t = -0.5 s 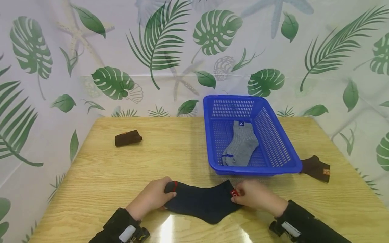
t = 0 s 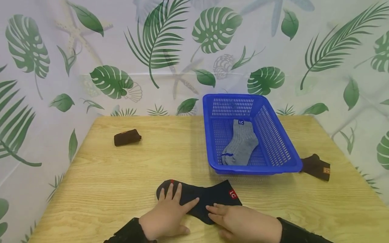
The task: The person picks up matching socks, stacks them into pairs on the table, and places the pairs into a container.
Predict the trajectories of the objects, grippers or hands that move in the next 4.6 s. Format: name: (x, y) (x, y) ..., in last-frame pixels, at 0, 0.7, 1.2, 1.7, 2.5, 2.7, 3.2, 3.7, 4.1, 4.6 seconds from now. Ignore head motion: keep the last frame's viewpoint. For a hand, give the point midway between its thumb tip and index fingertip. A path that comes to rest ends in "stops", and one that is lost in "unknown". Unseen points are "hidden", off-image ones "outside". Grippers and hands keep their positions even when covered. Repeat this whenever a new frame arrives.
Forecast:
pair of black socks with red marks: (204, 200) (204, 200) (204, 200) (204, 200) (201, 204) (204, 204) (233, 174) (249, 134) (249, 140) (244, 141)
left hand: (202, 207) (198, 200) (188, 203) (184, 179) (175, 187) (178, 185) (193, 164) (237, 147) (243, 153) (240, 157)
right hand: (217, 216) (217, 213) (217, 207) (228, 183) (236, 190) (240, 189) (269, 151) (264, 111) (253, 117) (248, 118)

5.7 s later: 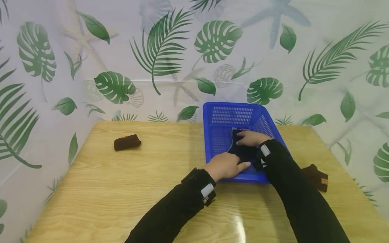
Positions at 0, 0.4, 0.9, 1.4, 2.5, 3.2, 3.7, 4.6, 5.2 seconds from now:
brown sock with orange label: (128, 142) (128, 142) (135, 144) (165, 175) (192, 197) (197, 205) (193, 202) (209, 204) (195, 212)
left hand: (246, 160) (182, 142) (144, 143) (171, 173) (195, 187) (202, 189) (191, 185) (203, 216) (191, 198)
right hand: (238, 137) (245, 140) (239, 181) (220, 202) (214, 199) (210, 181) (217, 185) (225, 179) (212, 212)

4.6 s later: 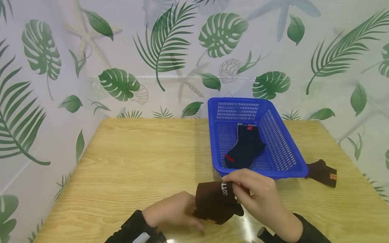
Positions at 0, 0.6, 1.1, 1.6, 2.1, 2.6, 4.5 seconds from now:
brown sock with orange label: (216, 201) (201, 208) (214, 196) (203, 192) (202, 204) (211, 205) (211, 205)
left hand: (209, 212) (198, 195) (212, 182) (203, 207) (185, 209) (208, 206) (208, 208)
right hand: (232, 176) (218, 208) unknown

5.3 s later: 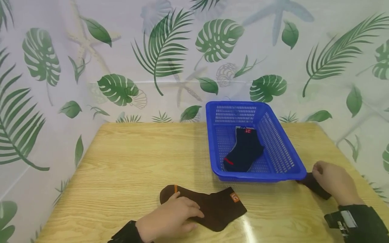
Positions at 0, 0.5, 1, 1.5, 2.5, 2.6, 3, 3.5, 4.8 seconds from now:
brown sock with orange label: (313, 181) (313, 188) (321, 165) (274, 186) (212, 216) (212, 216) (216, 208) (210, 219) (203, 208)
left hand: (205, 213) (205, 215) (205, 214) (214, 197) (211, 189) (211, 190) (198, 187) (186, 199) (180, 184)

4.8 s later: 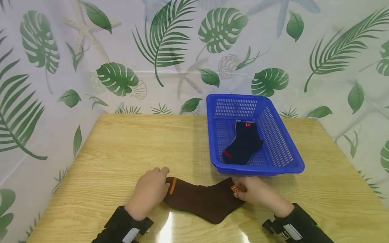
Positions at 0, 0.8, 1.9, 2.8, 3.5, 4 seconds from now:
brown sock with orange label: (202, 201) (202, 201) (204, 202) (210, 199) (255, 133) (252, 138)
brown sock with orange label: (202, 200) (203, 198) (204, 200) (210, 196) (256, 132) (252, 137)
left hand: (179, 176) (203, 217) (176, 178) (177, 174) (239, 137) (245, 150)
right hand: (238, 186) (222, 226) (240, 191) (251, 183) (271, 112) (264, 114)

